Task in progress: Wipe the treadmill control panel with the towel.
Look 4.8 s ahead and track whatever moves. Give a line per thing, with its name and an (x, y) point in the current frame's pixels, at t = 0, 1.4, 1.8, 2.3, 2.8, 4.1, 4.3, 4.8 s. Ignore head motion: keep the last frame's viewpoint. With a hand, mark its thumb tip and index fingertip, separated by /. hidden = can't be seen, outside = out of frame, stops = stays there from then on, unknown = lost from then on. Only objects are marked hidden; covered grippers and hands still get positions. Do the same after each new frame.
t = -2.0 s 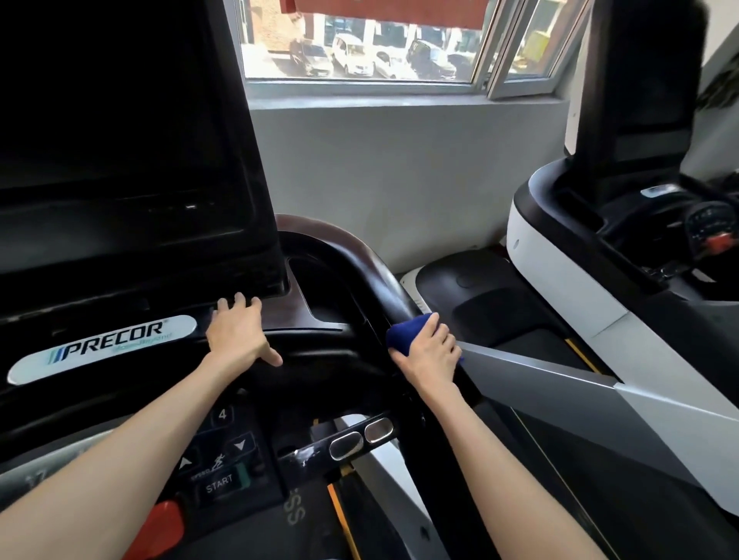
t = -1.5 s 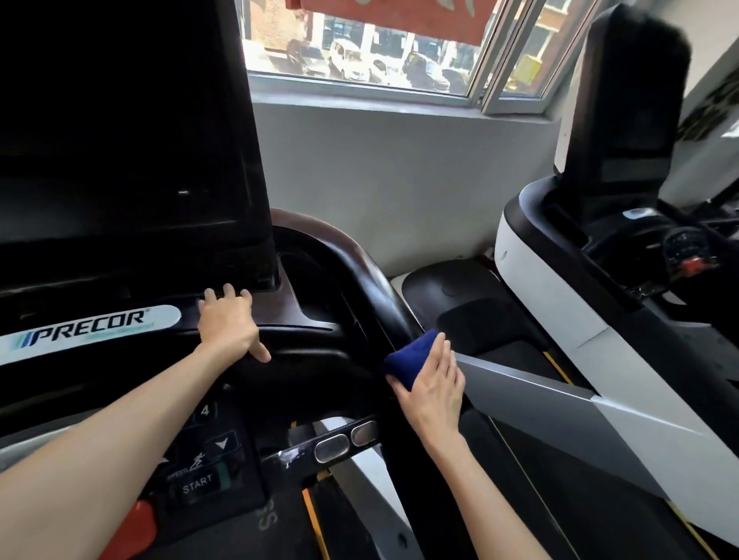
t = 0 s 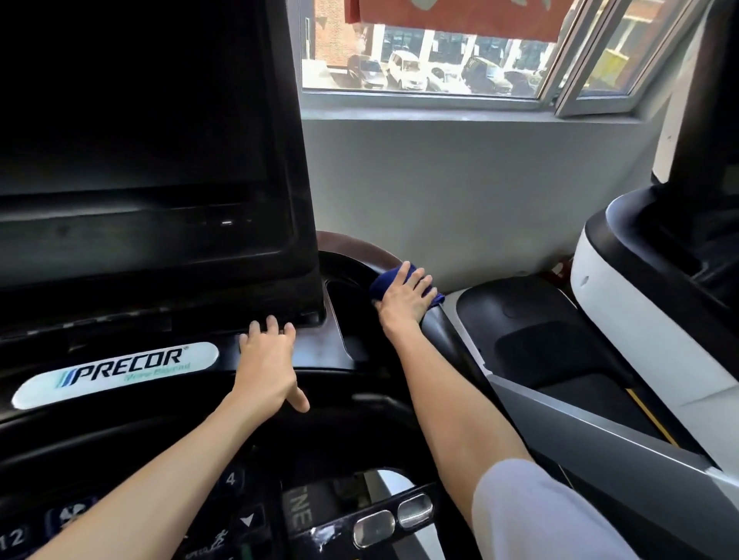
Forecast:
blue towel: (395, 283) (402, 290) (467, 408) (392, 279) (417, 309) (349, 527) (321, 542) outside
left hand: (306, 406)/(286, 318) (306, 409)/(286, 320) (306, 410)/(288, 322) (303, 406)/(287, 317) (308, 408)/(290, 319) outside/(197, 418) outside/(195, 419) outside/(196, 416)
right hand: (377, 299)/(410, 263) (388, 318)/(421, 271) (433, 465)/(494, 407) (374, 299)/(418, 263) (401, 335)/(447, 291) outside/(340, 497) outside/(305, 497) outside/(303, 538)

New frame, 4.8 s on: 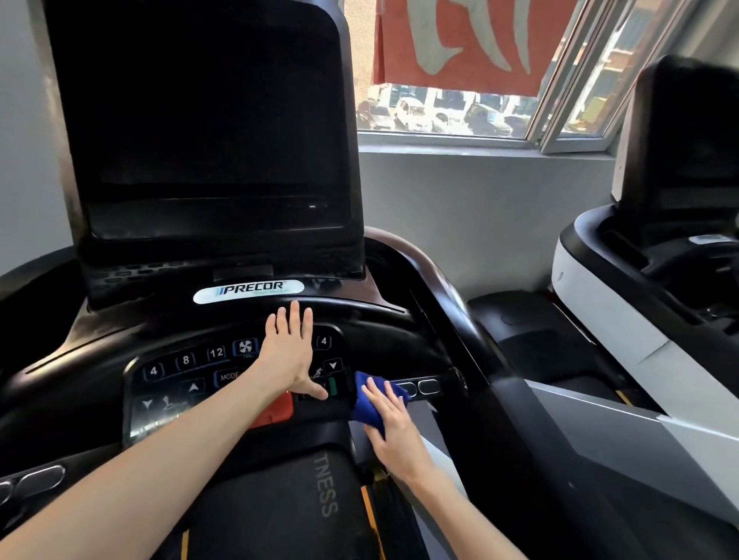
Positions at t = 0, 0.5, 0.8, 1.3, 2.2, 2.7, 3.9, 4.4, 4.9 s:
blue towel: (374, 398) (438, 381) (368, 389) (414, 377) (401, 326) (316, 286) (271, 288) (227, 294) (131, 316)
left hand: (329, 391)/(305, 304) (302, 398)/(305, 304) (303, 398)/(305, 304) (305, 397)/(305, 304) (307, 393)/(306, 301) (311, 392)/(309, 300) (182, 300)/(178, 289) (104, 342)/(95, 332) outside
right hand: (369, 419)/(363, 380) (445, 392)/(444, 363) (364, 416)/(362, 373) (401, 392)/(414, 366) (392, 342)/(408, 313) (302, 288)/(309, 269) (251, 283)/(258, 262) (193, 291)/(211, 264) (89, 329)/(104, 288)

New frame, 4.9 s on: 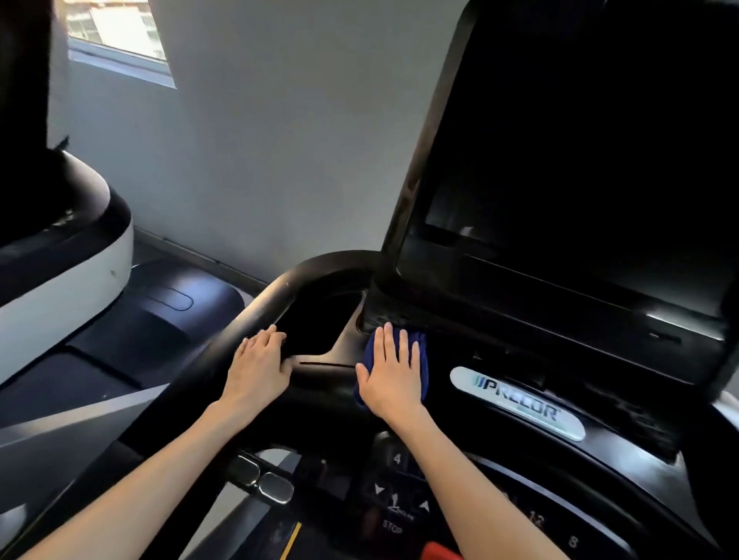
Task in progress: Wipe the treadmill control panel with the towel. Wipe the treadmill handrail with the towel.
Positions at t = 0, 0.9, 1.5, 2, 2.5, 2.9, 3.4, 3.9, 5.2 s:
blue towel: (394, 363) (257, 313) (264, 298) (361, 255) (296, 276) (333, 264) (225, 327) (201, 358) (172, 397)
left hand: (285, 360)/(280, 333) (251, 360)/(228, 341) (251, 358)/(232, 331) (253, 358)/(225, 338) (258, 351)/(225, 334) (256, 356)/(227, 337) (168, 351)/(175, 338) (117, 433)/(143, 404) (97, 451)/(111, 467)
right hand: (360, 359)/(384, 322) (238, 322)/(232, 309) (247, 294)/(249, 300) (347, 247)/(363, 245) (280, 272)/(278, 270) (313, 258)/(319, 254) (204, 322)/(210, 336) (168, 361)/(179, 372) (135, 414)/(132, 409)

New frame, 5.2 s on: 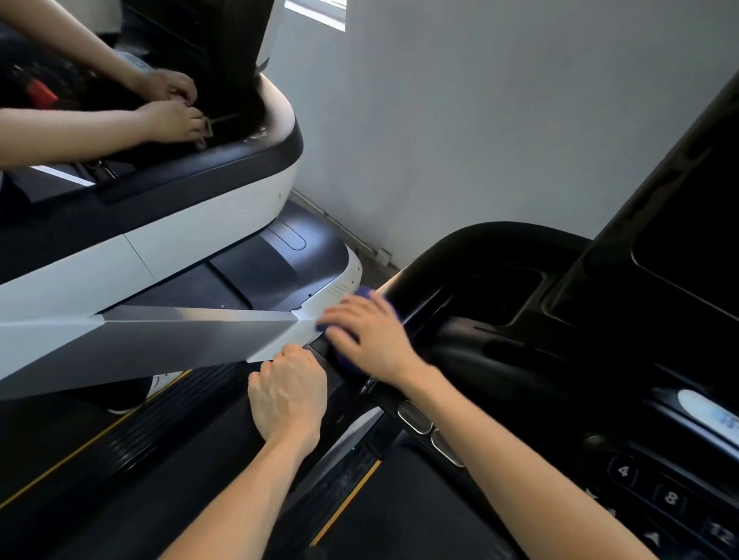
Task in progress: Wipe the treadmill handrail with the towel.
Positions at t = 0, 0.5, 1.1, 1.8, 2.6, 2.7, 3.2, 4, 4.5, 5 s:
blue towel: (359, 321) (355, 329) (446, 268) (442, 288) (491, 328) (472, 326) (477, 328) (540, 309) (530, 313) (521, 317)
left hand: (294, 350)/(294, 369) (295, 349)/(294, 366) (295, 348)/(296, 371) (296, 350)/(296, 371) (291, 345)/(294, 369) (291, 345)/(293, 368) (292, 345)/(295, 366) (287, 347)/(289, 361) stops
right hand: (329, 326)/(319, 321) (349, 333)/(332, 323) (419, 269)/(454, 269) (438, 275)/(466, 271) (452, 328)/(465, 326) (434, 330)/(448, 320) (442, 336)/(449, 333) (517, 305)/(522, 296) (515, 290)/(523, 293) (487, 317)/(499, 323)

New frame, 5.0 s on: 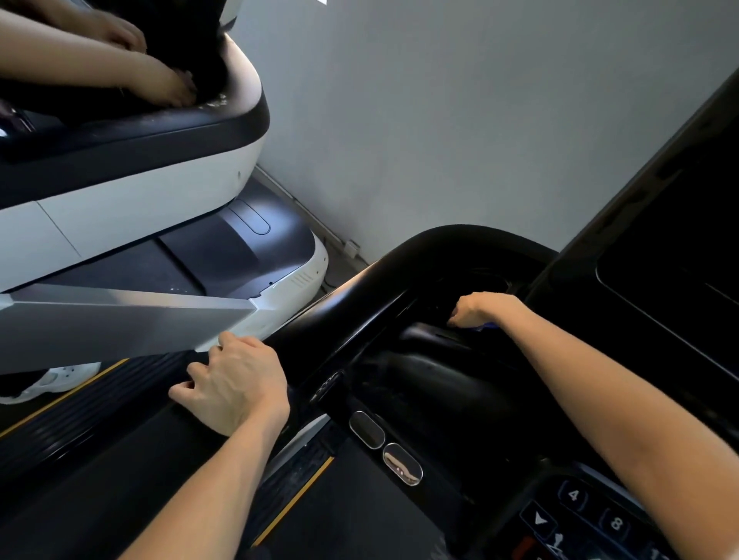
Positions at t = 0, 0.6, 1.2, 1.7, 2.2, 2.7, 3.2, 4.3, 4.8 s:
blue towel: (485, 324) (473, 328) (450, 330) (442, 330) (434, 329) (451, 314) (488, 260) (485, 277) (486, 287)
left hand: (229, 343)/(231, 358) (234, 342)/(238, 356) (238, 337)/(241, 351) (241, 336)/(243, 351) (278, 331)/(271, 321) (403, 300)/(359, 247) (390, 297)/(370, 276) (400, 296)/(372, 275) (401, 297)/(373, 275)
right hand: (451, 323)/(462, 330) (438, 310)/(442, 316) (406, 308)/(422, 316) (421, 346)/(422, 315) (419, 341)/(417, 308) (465, 314)/(436, 307) (506, 297)/(501, 301) (467, 292)/(465, 297) (474, 306)/(462, 301)

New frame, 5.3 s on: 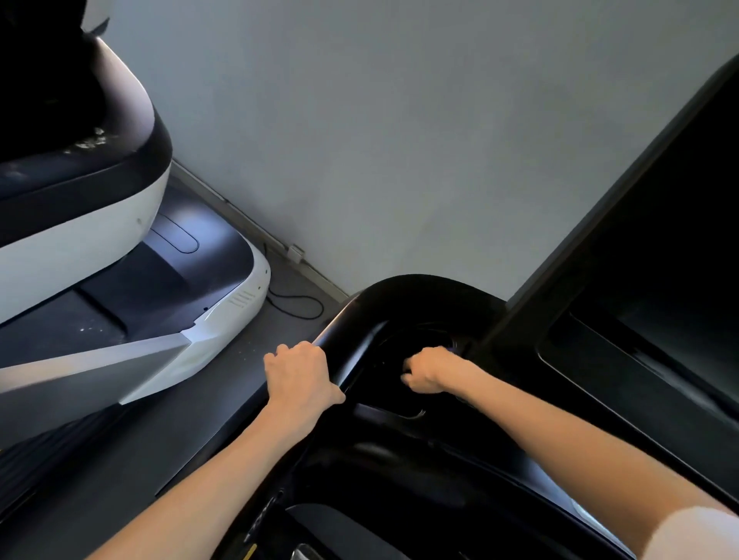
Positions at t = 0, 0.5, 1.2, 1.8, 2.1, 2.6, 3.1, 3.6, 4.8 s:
blue towel: (431, 360) (432, 376) (449, 386) (447, 404) (521, 424) (487, 409) (476, 393) (470, 401) (464, 428)
left hand: (340, 387)/(308, 364) (342, 393)/(307, 364) (342, 394)/(306, 362) (342, 396)/(310, 362) (341, 399)/(308, 365) (343, 398)/(306, 366) (343, 397)/(306, 367) (342, 399)/(308, 365) (331, 367)/(303, 328)
right hand: (407, 374)/(406, 367) (426, 404)/(426, 393) (423, 378)/(441, 357) (427, 398)/(423, 383) (514, 441)/(530, 418) (485, 430)/(490, 398) (470, 401)/(490, 358) (456, 441)/(477, 401) (463, 441)/(459, 424)

